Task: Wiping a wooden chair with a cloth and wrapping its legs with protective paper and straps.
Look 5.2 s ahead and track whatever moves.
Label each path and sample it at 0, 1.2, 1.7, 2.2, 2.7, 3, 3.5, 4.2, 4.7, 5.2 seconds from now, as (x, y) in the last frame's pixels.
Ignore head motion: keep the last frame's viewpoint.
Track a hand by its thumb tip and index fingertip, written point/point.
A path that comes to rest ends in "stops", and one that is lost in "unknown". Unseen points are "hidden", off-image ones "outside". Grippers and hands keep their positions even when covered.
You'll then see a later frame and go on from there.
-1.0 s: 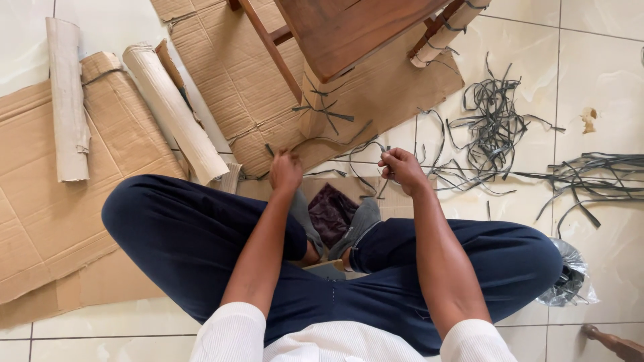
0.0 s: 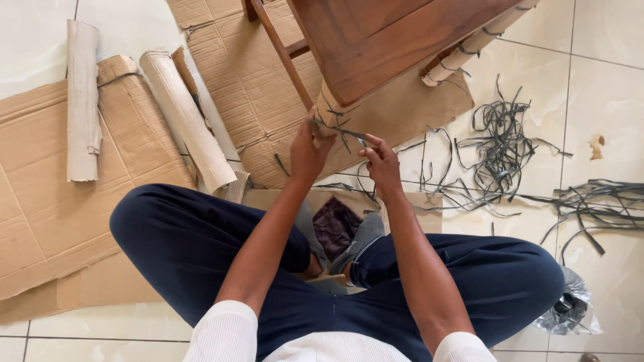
thin black tying strap: (347, 135) (330, 125) (317, 139) (325, 153) (324, 156) (324, 154) (322, 156) (318, 150) (320, 145) (321, 145)
left hand: (337, 137)/(312, 105) (310, 104)/(312, 101) (315, 141)/(315, 142) (322, 149)/(320, 149) (322, 151)/(321, 157) (322, 154)/(323, 153) (322, 156)/(323, 153) (313, 152)/(310, 153) (308, 141)/(317, 142) (314, 150)/(318, 144)
right hand: (367, 150)/(366, 135) (358, 118)/(356, 110) (350, 135)/(348, 134) (329, 154)/(330, 152) (322, 164)/(321, 164) (326, 164)/(326, 161) (324, 147)/(327, 146) (324, 154)/(320, 144) (322, 147)/(324, 146) (324, 147)/(324, 145)

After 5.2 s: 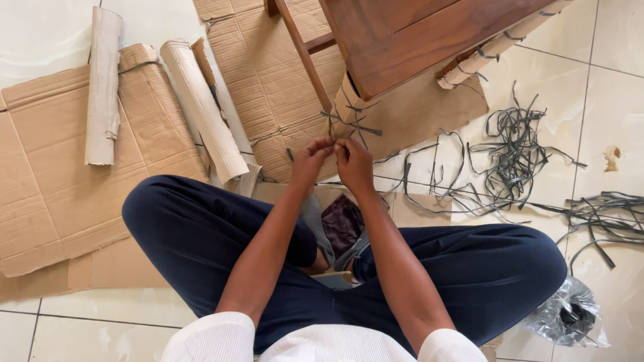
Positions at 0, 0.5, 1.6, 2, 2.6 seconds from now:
left hand: (327, 147)/(331, 142) (324, 148)/(320, 144) (322, 126)/(315, 128) (321, 127)/(315, 130) (335, 149)/(335, 150)
right hand: (337, 145)/(338, 142) (336, 151)/(335, 141) (354, 144)/(357, 145) (351, 151)/(354, 150) (335, 158)/(332, 158)

